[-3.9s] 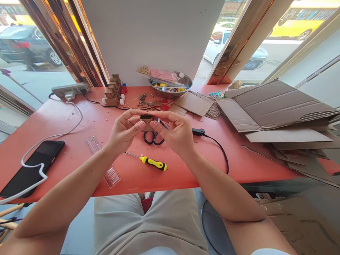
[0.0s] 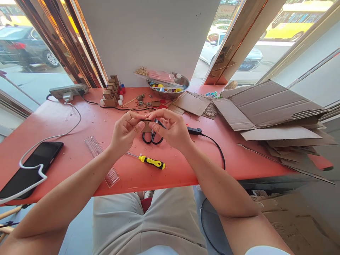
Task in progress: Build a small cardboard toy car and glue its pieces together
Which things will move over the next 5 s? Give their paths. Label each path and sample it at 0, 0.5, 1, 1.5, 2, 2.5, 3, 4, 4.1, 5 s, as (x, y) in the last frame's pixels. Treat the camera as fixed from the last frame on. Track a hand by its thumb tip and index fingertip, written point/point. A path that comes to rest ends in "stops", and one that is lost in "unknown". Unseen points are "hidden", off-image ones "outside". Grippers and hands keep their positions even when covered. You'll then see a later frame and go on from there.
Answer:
right hand: (142, 123)/(148, 123) (143, 123)/(148, 123) (143, 123)/(148, 122) (141, 126)/(149, 122) (142, 124)/(150, 122) (148, 126)/(151, 123) (148, 127)/(151, 125) stops

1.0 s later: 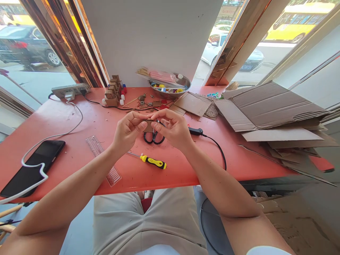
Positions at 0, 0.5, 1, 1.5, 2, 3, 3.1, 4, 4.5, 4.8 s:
right hand: (145, 122)/(150, 122) (143, 126)/(151, 122) (144, 124)/(152, 122) (150, 126)/(153, 123) stops

